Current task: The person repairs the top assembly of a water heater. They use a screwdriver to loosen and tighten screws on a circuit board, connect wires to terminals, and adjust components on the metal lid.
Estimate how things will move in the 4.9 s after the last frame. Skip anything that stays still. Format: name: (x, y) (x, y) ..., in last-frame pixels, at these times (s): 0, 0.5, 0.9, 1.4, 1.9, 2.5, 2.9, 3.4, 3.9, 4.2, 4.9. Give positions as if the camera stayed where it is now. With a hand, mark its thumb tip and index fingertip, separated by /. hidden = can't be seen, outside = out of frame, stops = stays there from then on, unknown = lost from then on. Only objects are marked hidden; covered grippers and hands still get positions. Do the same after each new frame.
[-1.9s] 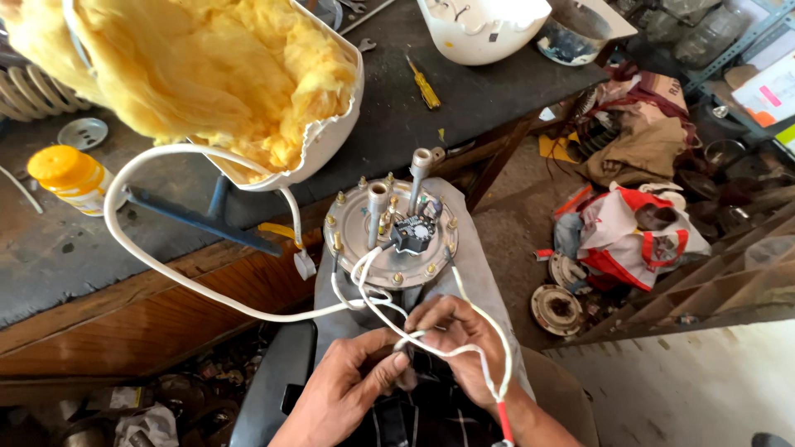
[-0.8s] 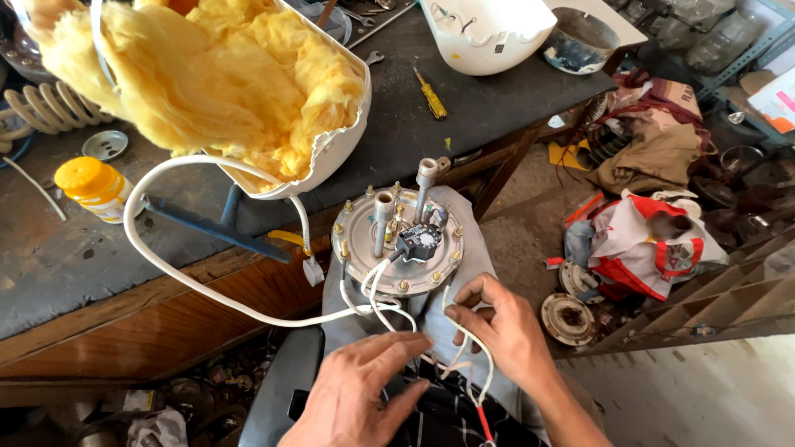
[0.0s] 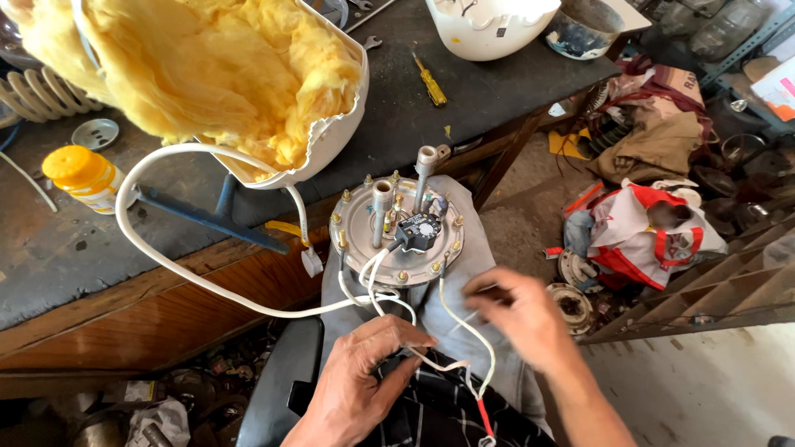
round metal heater lid assembly: (396, 231) (405, 237) (399, 254) (369, 286) (356, 298) (357, 298) (357, 299) (368, 294) (392, 278) (396, 273) (398, 259)
short white jumper wire: (487, 293) (498, 248) (469, 237) (429, 282) (406, 295) (408, 287) (403, 297) (410, 293) (437, 272) (441, 264) (452, 254)
left hand: (420, 368)/(429, 343) (402, 271)/(356, 180) (407, 243)/(392, 186) (343, 308)/(346, 257) (322, 314)/(321, 272) (324, 312)/(324, 272) (324, 314)/(324, 273) (346, 314)/(347, 254) (388, 303)/(395, 233) (391, 294)/(397, 222) (382, 275)/(384, 224)
right hand: (471, 304)/(470, 292) (496, 236)/(488, 218) (454, 242)/(451, 225) (430, 288)/(448, 277) (405, 301)/(422, 291) (404, 302)/(445, 244) (400, 304)/(418, 288) (411, 300)/(429, 285) (439, 282)/(451, 261) (441, 274)/(454, 252) (458, 264)/(454, 245)

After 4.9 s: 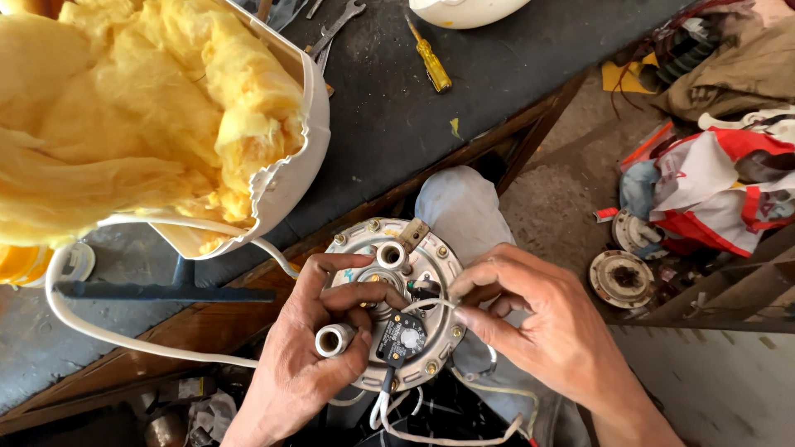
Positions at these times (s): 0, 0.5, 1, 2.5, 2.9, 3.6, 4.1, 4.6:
round metal heater lid assembly: (389, 302) (390, 295) (378, 301) (379, 290) (382, 288) (390, 291) (390, 289) (390, 282)
short white jumper wire: (452, 305) (454, 306) (382, 295) (377, 248) hidden hidden hidden (392, 266)
left hand: (358, 351)/(364, 269) (367, 336)/(368, 267) (370, 336)/(367, 249) (342, 262)/(382, 241) (347, 264)/(381, 250) (373, 260)/(381, 202) (376, 257)/(385, 205) (378, 267)/(398, 212)
right hand: (460, 318)/(454, 294) (470, 324)/(448, 303) (397, 292)/(397, 270) (411, 340)/(405, 315) (411, 349)/(414, 319) (402, 358)/(419, 317) (410, 354)/(410, 320) (423, 347)/(423, 319)

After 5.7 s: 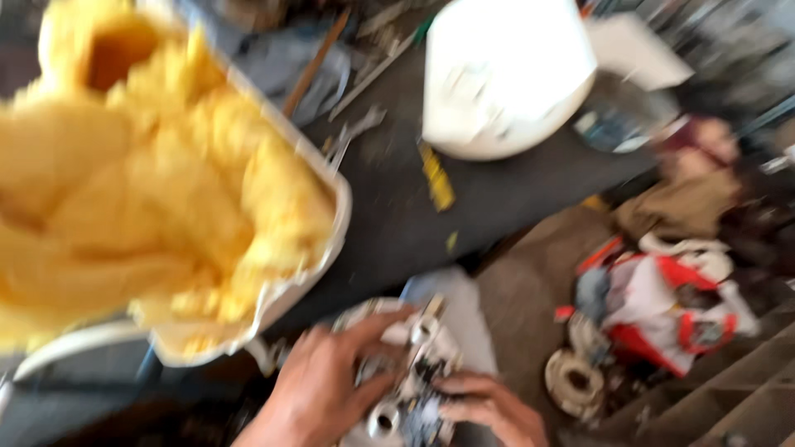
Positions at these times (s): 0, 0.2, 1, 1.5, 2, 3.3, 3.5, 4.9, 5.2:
round metal heater lid assembly: (400, 375) (392, 359) (379, 382) (380, 388) (377, 388) (376, 393) stops
yellow screwdriver: (435, 174) (435, 174) (537, 252) (461, 378) (447, 402) (429, 378) (431, 369) (437, 372) (439, 374)
left hand: (392, 380)/(411, 309) (383, 376)/(411, 303) (384, 369)/(408, 295) (390, 368)/(407, 300) (388, 367)/(407, 302) (391, 370)/(411, 303) (390, 369)/(411, 304) (395, 371)/(413, 309) (384, 386)/(420, 295)
right hand: (459, 426)/(450, 405) (498, 331)/(499, 306) (545, 263)/(574, 235) (476, 392)/(479, 352) (457, 415)/(447, 380) (423, 400)/(415, 335) (409, 387)/(418, 318) (429, 390)/(429, 327) (438, 390)/(427, 332)

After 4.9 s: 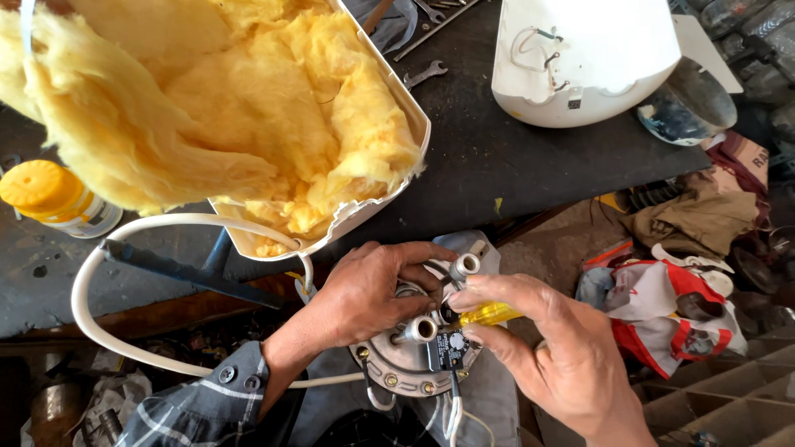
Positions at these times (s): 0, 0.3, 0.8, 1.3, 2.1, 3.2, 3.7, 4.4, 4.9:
yellow screwdriver: (482, 315) (483, 317) (488, 315) (491, 326) (488, 326) (554, 336) (480, 364) (484, 370) (512, 356)
short white jumper wire: hidden hidden hidden hidden hidden (414, 304) (416, 289) (419, 268) (418, 283)
left hand: (432, 312)/(454, 260) (419, 324)/(466, 246) (429, 329)/(483, 235) (432, 334)/(480, 240) (431, 332)/(478, 238) (420, 331)/(472, 244) (425, 320)/(458, 216) (423, 283)/(452, 211) (428, 288)/(430, 230)
right hand: (471, 330)/(489, 269) (479, 332)/(487, 273) (483, 331)/(485, 277) (482, 340)/(485, 300) (482, 339)/(492, 297) (517, 345)/(538, 298) (431, 373)/(453, 327) (436, 378)/(451, 324) (468, 343)/(481, 314)

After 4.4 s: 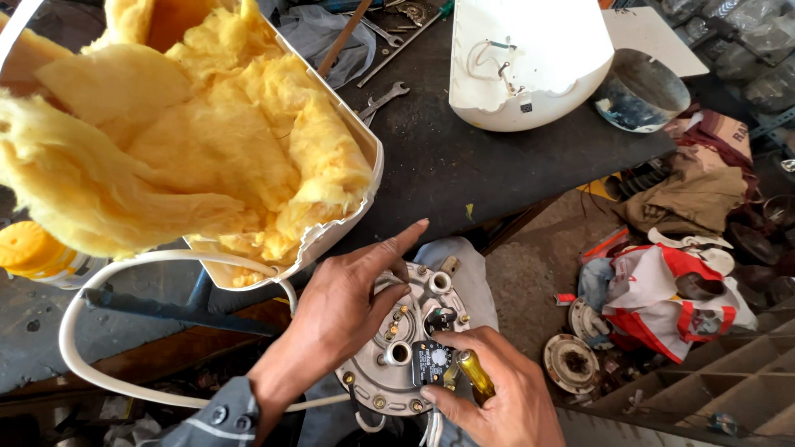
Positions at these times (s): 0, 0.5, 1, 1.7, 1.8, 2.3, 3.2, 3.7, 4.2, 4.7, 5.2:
yellow screwdriver: (472, 372) (498, 356) (481, 319) (477, 322) (474, 325) (465, 328) (464, 331) (520, 330) (523, 346) (522, 349) (517, 351)
short white jumper wire: (395, 281) (396, 295) (407, 297) (412, 285) (413, 285) (404, 281) (404, 285) (404, 275) stops
left hand: (402, 294)/(420, 222) (407, 299)/(403, 242) (422, 307)/(422, 245) (401, 282)/(405, 242) (406, 278)/(411, 242) (380, 295)/(388, 250) (387, 311)/(386, 271) (382, 315)/(385, 274) (374, 321)/(375, 272) (381, 321)/(371, 264) (392, 326)/(388, 269)
right hand: (426, 386)/(436, 331) (454, 348)/(465, 317) (441, 314)/(450, 297) (441, 312)/(444, 302) (440, 315)/(443, 303) (437, 323)/(437, 301) (438, 322)/(436, 300) (486, 317)/(487, 294) (495, 333)/(494, 314) (493, 338)/(492, 318) (487, 339)/(486, 318)

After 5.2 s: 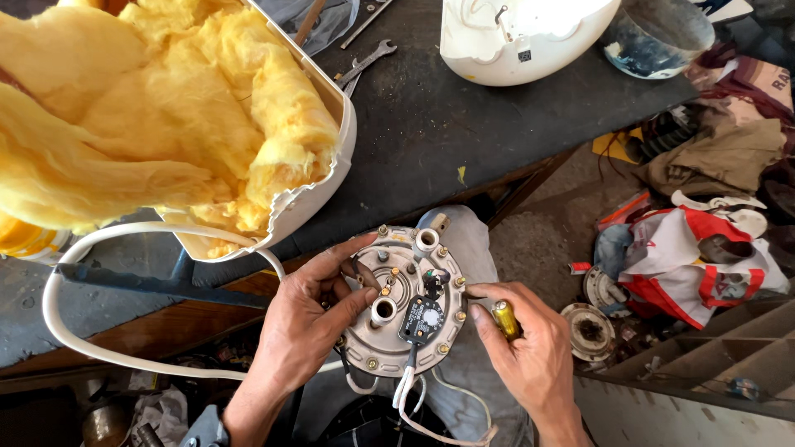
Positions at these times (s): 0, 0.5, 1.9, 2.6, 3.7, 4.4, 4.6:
round metal heater lid assembly: (397, 302) (397, 299) (390, 306) (373, 320) (359, 333) (354, 344) (364, 342)
yellow screwdriver: (507, 320) (505, 317) outside (392, 436) (420, 369) (413, 327) (410, 350)
left hand: (374, 297)/(372, 239) (363, 285)/(364, 239) (324, 318)/(324, 267) (322, 328)/(321, 274) outside/(338, 316) (280, 442)/(307, 406) (283, 426)/(304, 393)
right hand: (475, 308)/(475, 287) (475, 307)/(475, 286) outside/(382, 430) (413, 436)/(399, 409) (351, 378)/(333, 352) (365, 322)/(342, 306) (347, 342)/(324, 320)

